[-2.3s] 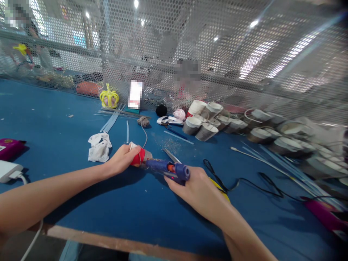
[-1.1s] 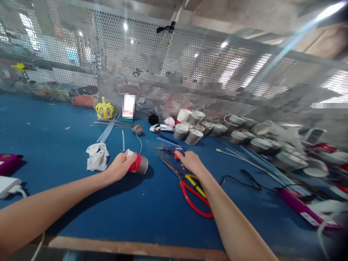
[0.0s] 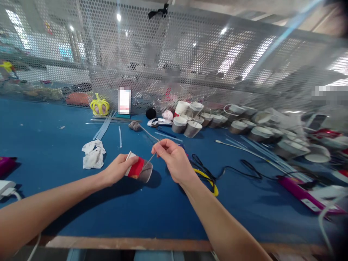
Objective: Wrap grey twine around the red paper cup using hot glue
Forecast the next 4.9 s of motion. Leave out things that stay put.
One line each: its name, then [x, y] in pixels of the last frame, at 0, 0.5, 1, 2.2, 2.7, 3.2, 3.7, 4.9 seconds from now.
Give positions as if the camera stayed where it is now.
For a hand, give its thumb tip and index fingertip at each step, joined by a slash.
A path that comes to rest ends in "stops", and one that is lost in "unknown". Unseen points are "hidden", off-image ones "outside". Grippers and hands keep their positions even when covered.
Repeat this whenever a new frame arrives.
grey twine: [154, 144] [155, 145] [152, 146] [144, 146] [144, 143] stops
left hand: [139, 157]/[135, 169] [140, 159]/[135, 170] [142, 165]/[135, 178] [138, 173]/[130, 184] [139, 178]/[133, 186] [142, 163]/[140, 170] [141, 165]/[137, 173] [141, 162]/[138, 170]
right hand: [154, 144]/[155, 150] [155, 145]/[157, 152] [152, 147]/[154, 153] [144, 157]/[148, 163] [145, 153]/[149, 161] [145, 156]/[147, 161] [145, 155]/[148, 161] [142, 155]/[144, 159]

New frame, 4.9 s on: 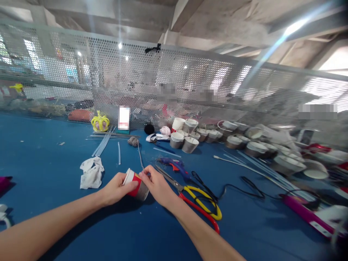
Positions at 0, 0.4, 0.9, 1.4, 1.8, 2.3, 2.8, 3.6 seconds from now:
red paper cup: [136, 186] [135, 181] [136, 181] [135, 181] [135, 182] [134, 179] [133, 179] [131, 177]
blue hot glue gun: [175, 165] [175, 165] [172, 148] [158, 159] [154, 162] [168, 156] [159, 159] [156, 178]
left hand: [140, 181]/[136, 190] [139, 178]/[141, 182] [139, 180]/[141, 183] [139, 181]/[139, 185] [138, 182]/[137, 185] [137, 176]/[136, 181] [138, 176]/[137, 182] [133, 171]/[136, 179]
right hand: [140, 173]/[142, 177] [180, 164]/[184, 168] [175, 160]/[178, 152] [166, 168]/[164, 161] [163, 169]/[160, 165] [161, 164]/[160, 166] [157, 167]/[158, 174] [158, 186]/[168, 193]

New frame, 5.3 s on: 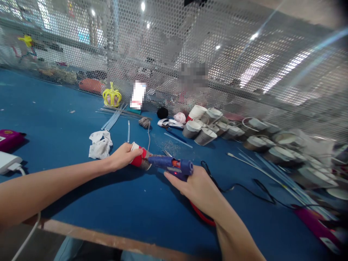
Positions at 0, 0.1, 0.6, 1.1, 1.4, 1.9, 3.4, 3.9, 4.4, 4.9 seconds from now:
blue hot glue gun: [173, 166] [175, 165] [177, 164] [179, 163] [180, 162] [179, 162] [176, 169] [178, 160] [179, 161] [188, 147]
right hand: [169, 171]/[179, 180] [169, 171]/[181, 180] [170, 171]/[183, 181] [170, 170]/[185, 182] [172, 169]/[188, 184] [172, 170]/[187, 183] [170, 174]/[182, 184] [171, 167]/[186, 181] [171, 168]/[186, 181] [181, 155]/[185, 161]

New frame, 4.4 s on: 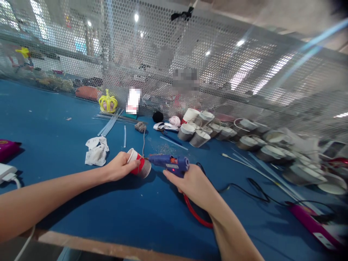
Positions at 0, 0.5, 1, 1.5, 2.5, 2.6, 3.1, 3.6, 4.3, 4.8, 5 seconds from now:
red paper cup: [139, 164] [138, 163] [138, 163] [140, 164] [142, 171] [142, 172] [145, 178] stops
blue hot glue gun: [172, 164] [180, 150] [180, 145] [168, 148] [180, 151] stops
grey twine: [144, 144] [144, 144] [144, 144] [144, 144] [158, 146] [158, 147] [157, 148] [153, 149] [150, 149] [149, 149] [147, 148]
left hand: [139, 162]/[135, 171] [139, 158]/[137, 167] [139, 158]/[136, 167] [139, 159]/[136, 170] [143, 164]/[137, 174] [143, 164]/[137, 173] [145, 171]/[136, 183] [144, 173]/[130, 183] [143, 172]/[132, 184] stops
right hand: [166, 171]/[181, 183] [175, 158]/[179, 164] [175, 146]/[179, 156] [168, 145]/[168, 156] [158, 153]/[158, 159] [159, 154]/[159, 160] [156, 153]/[158, 161] [153, 157]/[154, 165] [150, 159]/[152, 167] [148, 160]/[152, 168] [150, 156]/[149, 165]

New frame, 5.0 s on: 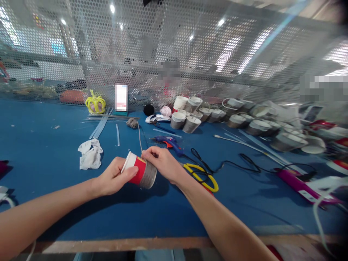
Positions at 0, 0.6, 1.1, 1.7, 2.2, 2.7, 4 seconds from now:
red paper cup: [140, 172] [135, 167] stops
blue hot glue gun: [171, 144] [171, 144] [168, 141] [188, 114] [162, 128] [161, 129] [158, 135]
translucent glue stick: [117, 135] [117, 135] [115, 131] [116, 133] [142, 133] [140, 135] [125, 129]
left hand: [136, 167]/[130, 180] [125, 140]/[126, 150] [118, 144]/[122, 145] [121, 138]/[122, 138] [141, 135]/[146, 132] [141, 139]/[144, 138] [133, 133]/[128, 128]
right hand: [143, 150]/[144, 159] [139, 166]/[137, 156] [169, 145]/[172, 142] [180, 124]/[176, 128] [168, 130]/[159, 139] [164, 134]/[157, 140] [162, 133]/[155, 143]

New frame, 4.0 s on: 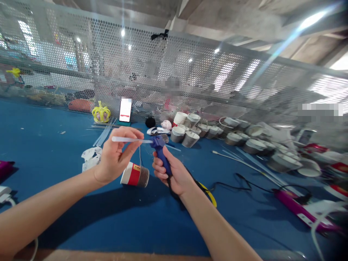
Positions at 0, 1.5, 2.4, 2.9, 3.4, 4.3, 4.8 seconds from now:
red paper cup: [135, 175] [136, 178] [135, 166] [131, 167] stops
blue hot glue gun: [160, 147] [181, 137] [171, 146] [160, 163] [157, 166] stops
translucent glue stick: [132, 140] hidden [218, 150] [226, 165] [223, 169] [221, 170] [219, 175]
left hand: [139, 144]/[135, 139] [137, 168]/[131, 163] [135, 158]/[135, 157] [133, 157]/[134, 156] stops
right hand: [163, 146]/[156, 155] [176, 148]/[177, 147] [163, 155]/[163, 159] [158, 171]/[164, 178] stops

